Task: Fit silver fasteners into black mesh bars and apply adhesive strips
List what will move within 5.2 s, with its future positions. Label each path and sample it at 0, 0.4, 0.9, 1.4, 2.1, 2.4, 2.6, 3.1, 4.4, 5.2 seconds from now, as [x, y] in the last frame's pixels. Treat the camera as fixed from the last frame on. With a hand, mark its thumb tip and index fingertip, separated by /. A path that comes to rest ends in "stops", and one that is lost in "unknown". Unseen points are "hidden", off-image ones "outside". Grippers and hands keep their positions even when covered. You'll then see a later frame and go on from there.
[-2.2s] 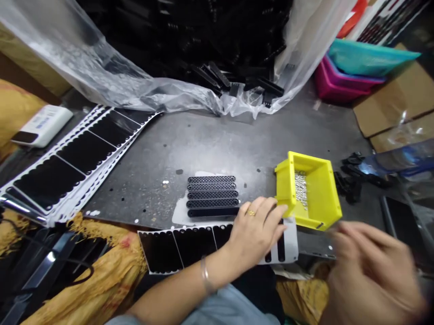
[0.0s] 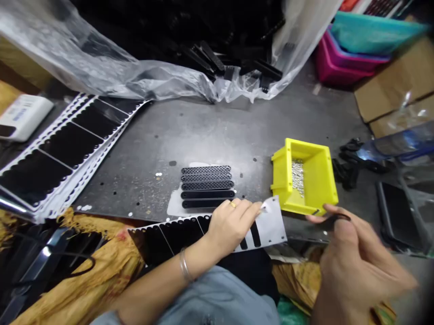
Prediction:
white sheet of black adhesive strips: [203, 237] [202, 242] [202, 242] [202, 242] [198, 244] [177, 246] [209, 239] [209, 239] [199, 246] [198, 244]
black adhesive strip: [331, 219] [198, 191] [203, 190] [208, 187] [205, 188] stops
black adhesive strip: hidden hidden hidden hidden [271, 233] [257, 196] [203, 181] [200, 185] [204, 179] [204, 179]
black adhesive strip: hidden hidden hidden hidden hidden hidden hidden hidden [258, 254] [252, 229]
left hand: [261, 217]/[261, 211] [174, 189]/[180, 189] [181, 186]/[182, 193] [182, 187]/[182, 192] [245, 219]/[250, 220] [220, 206]/[223, 200] [175, 181]/[179, 180] [180, 178]/[182, 184] [242, 228]/[250, 236] [236, 220]/[245, 222]
right hand: [310, 219]/[312, 205] [184, 193]/[181, 192] [195, 193]/[192, 187] [238, 192]/[231, 182] [282, 248]/[282, 246] [247, 197]/[242, 181] [193, 184]/[188, 180] [190, 184]/[186, 182] [257, 242]/[254, 223] [264, 232]/[261, 231]

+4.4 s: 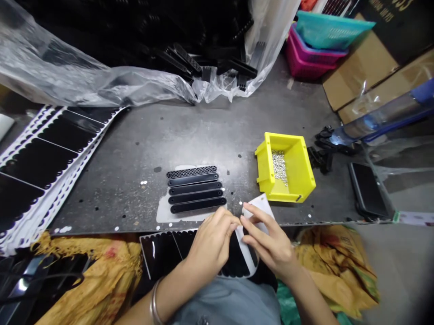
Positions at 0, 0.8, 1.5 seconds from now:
white sheet of black adhesive strips: [193, 250] [192, 248] [189, 241]
black adhesive strip: [250, 248] [243, 224] [178, 176]
left hand: [233, 225]/[241, 232] [226, 219]/[236, 219] [161, 176]/[170, 175]
right hand: [248, 236]/[242, 219] [254, 226]/[251, 225] [173, 180]/[173, 180]

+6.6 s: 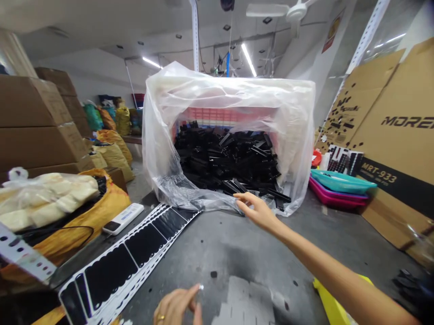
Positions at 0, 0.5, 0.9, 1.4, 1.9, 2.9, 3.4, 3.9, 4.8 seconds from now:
black mesh bar: hidden hidden [222, 184] [246, 323] [212, 284] outside outside outside outside
black mesh bar: hidden hidden hidden [248, 320] outside [262, 324] [260, 314] [260, 313] [260, 318]
black mesh bar: hidden hidden hidden [250, 306] [270, 301] [270, 301] [257, 299] [257, 300] [261, 305]
black mesh bar: hidden hidden hidden hidden hidden hidden hidden [239, 190] [260, 292]
right hand: [239, 204]/[233, 201] [204, 182]/[206, 177] [220, 188]/[222, 183] outside/[246, 300] outside outside [252, 242]/[251, 250] [238, 190]/[241, 186] [276, 315]/[276, 279]

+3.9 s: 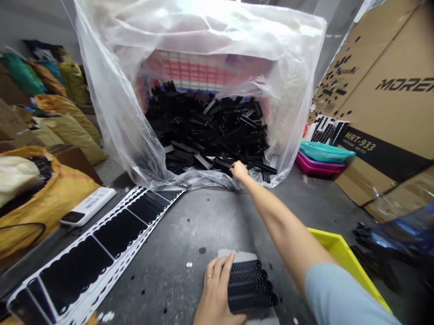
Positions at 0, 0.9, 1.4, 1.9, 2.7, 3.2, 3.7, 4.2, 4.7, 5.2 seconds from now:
black mesh bar: [251, 302] [248, 308] [252, 306] [255, 316] [251, 314] stops
black mesh bar: [250, 289] [248, 296] [250, 292] [253, 300] [249, 299] stops
black mesh bar: [247, 277] [247, 284] [247, 280] [249, 286] stops
black mesh bar: [225, 165] [247, 261] [242, 258] [244, 262] [240, 263] stops
pinch of silver fasteners: hidden hidden hidden [328, 244] [248, 283] stops
left hand: [236, 306]/[234, 252] [248, 311]/[240, 254] [245, 303]/[237, 255] outside/[234, 252] [241, 293]/[240, 269] [228, 272]/[229, 276] [218, 270]/[221, 269] [217, 281]/[224, 269] [217, 279]/[222, 272] [238, 281]/[244, 280]
right hand: [225, 165]/[228, 160] [263, 281]/[262, 247] [313, 256]/[304, 244] [329, 248]/[320, 249] [267, 275]/[257, 270] [334, 266]/[332, 263] [337, 262]/[334, 259] [264, 268]/[255, 259] [264, 276]/[257, 264] [261, 275]/[259, 274]

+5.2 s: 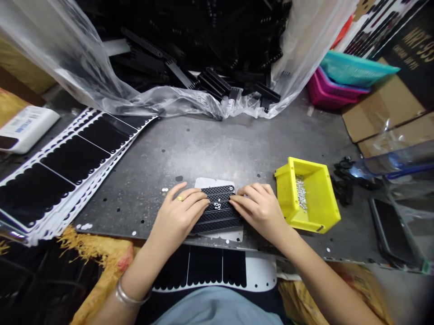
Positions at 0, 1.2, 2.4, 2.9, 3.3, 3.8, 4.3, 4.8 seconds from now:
left hand: [207, 205]/[213, 204] [194, 209]/[201, 206] [194, 221]/[197, 213] [202, 213]/[206, 211] [188, 230]/[195, 224] [188, 233]/[194, 223] stops
right hand: [231, 200]/[230, 199] [240, 217]/[234, 207] [239, 219]/[235, 207] [240, 219]/[237, 205] [235, 220]/[236, 204] [236, 224]/[236, 208] [239, 220]/[236, 206] [220, 212]/[217, 207]

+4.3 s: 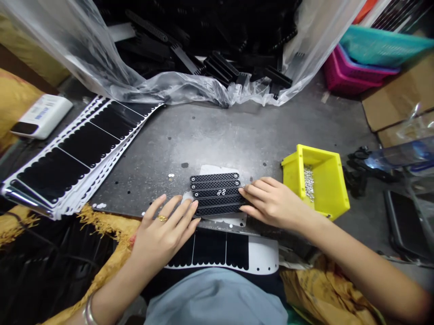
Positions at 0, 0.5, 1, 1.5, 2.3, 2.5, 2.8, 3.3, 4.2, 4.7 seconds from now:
pinch of silver fasteners: [221, 192] [219, 194] [225, 200] [225, 201] hidden hidden hidden hidden hidden hidden
left hand: [196, 216]/[200, 206] [195, 214]/[200, 207] [208, 210]/[213, 200] [200, 207]/[202, 208] [198, 218]/[202, 216] [196, 214]/[200, 217] [197, 214]/[201, 217] [197, 216]/[200, 219] [197, 215]/[200, 218] [215, 232]/[217, 225]
right hand: [242, 205]/[239, 192] [223, 197]/[220, 192] [236, 203]/[233, 201] [246, 209]/[243, 200] [248, 218]/[245, 208] [247, 219]/[244, 208] [251, 222]/[242, 210] [245, 215]/[248, 218] [234, 208]/[233, 209] [330, 199]/[327, 189]

